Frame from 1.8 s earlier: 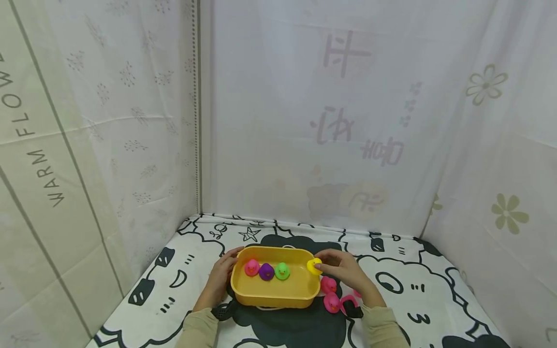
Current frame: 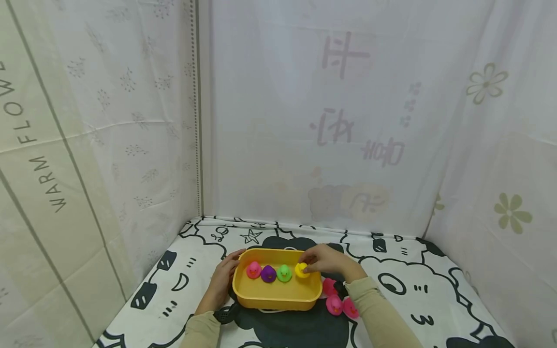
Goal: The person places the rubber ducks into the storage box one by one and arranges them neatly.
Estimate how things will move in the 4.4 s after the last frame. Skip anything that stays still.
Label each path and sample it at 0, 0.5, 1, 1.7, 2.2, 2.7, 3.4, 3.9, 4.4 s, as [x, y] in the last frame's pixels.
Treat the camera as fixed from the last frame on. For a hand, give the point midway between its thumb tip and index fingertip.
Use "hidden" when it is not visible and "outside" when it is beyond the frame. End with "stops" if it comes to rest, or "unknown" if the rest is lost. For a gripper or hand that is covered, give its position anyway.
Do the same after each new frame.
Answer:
right hand: [294, 269] [292, 271] [293, 274] [301, 262] [321, 268] [331, 275] [328, 284] stops

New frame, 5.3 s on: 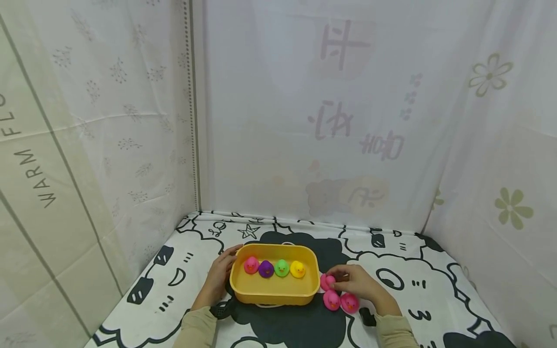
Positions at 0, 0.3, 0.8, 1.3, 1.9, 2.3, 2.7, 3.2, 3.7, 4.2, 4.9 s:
pink rubber duck: [327, 282] [327, 282] [327, 282] [327, 278] [330, 263] [321, 254] [289, 252] [256, 281] [250, 285] stops
right hand: [323, 283] [323, 283] [322, 282] [322, 278] [325, 265] [315, 255] [282, 251] [248, 278] [241, 284] [242, 288] [247, 279]

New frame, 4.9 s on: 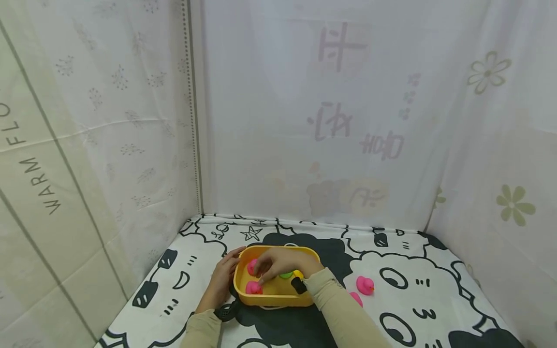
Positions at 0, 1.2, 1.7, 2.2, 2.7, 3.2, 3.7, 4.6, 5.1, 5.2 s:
right hand: [250, 281] [361, 277] [361, 284] [358, 277] [359, 281] [359, 280] [358, 280] [356, 277] stops

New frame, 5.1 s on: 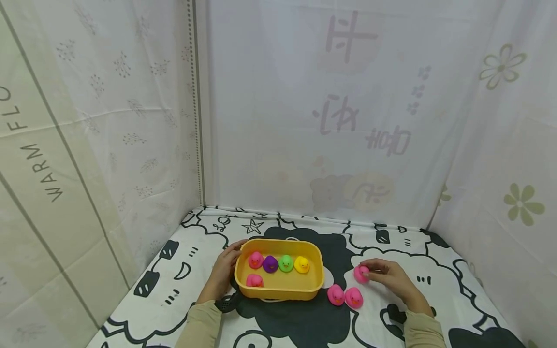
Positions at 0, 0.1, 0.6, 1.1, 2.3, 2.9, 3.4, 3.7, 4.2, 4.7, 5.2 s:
pink rubber duck: [361, 275] [361, 274] [357, 271] [352, 267] [275, 275] [271, 282] stops
right hand: [357, 271] [357, 271] [353, 269] [347, 266] [266, 274] [263, 283] [261, 281] [264, 275] [285, 268] [322, 259] [342, 261]

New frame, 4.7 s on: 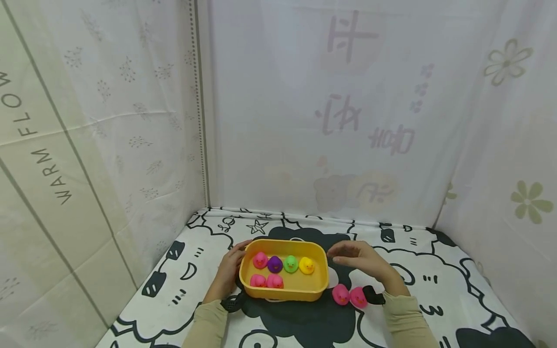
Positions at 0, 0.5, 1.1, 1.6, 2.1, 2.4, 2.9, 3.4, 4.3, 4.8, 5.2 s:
pink rubber duck: [359, 298] [359, 298] [359, 298] [359, 296] [359, 295] [359, 283] [357, 283] [358, 280] [358, 278] stops
right hand: [326, 259] [346, 260] [349, 277] [350, 294] [352, 292] [352, 279] [351, 281] [351, 278] [353, 273] stops

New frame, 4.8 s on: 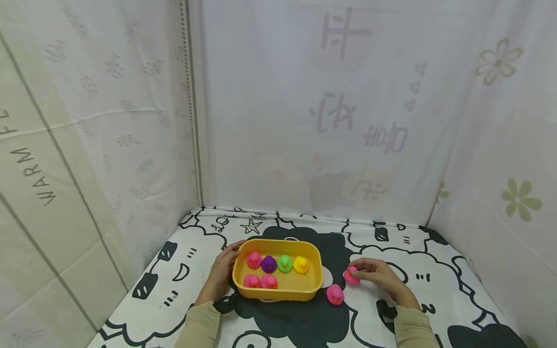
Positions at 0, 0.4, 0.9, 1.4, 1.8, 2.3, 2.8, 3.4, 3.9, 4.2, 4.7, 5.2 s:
pink rubber duck: [352, 276] [350, 274] [345, 269] [333, 266] [313, 262] [290, 276] [287, 282] stops
right hand: [346, 271] [343, 270] [339, 265] [326, 263] [305, 261] [282, 274] [279, 279] [279, 283] [279, 280] [279, 272] [298, 260] [329, 267]

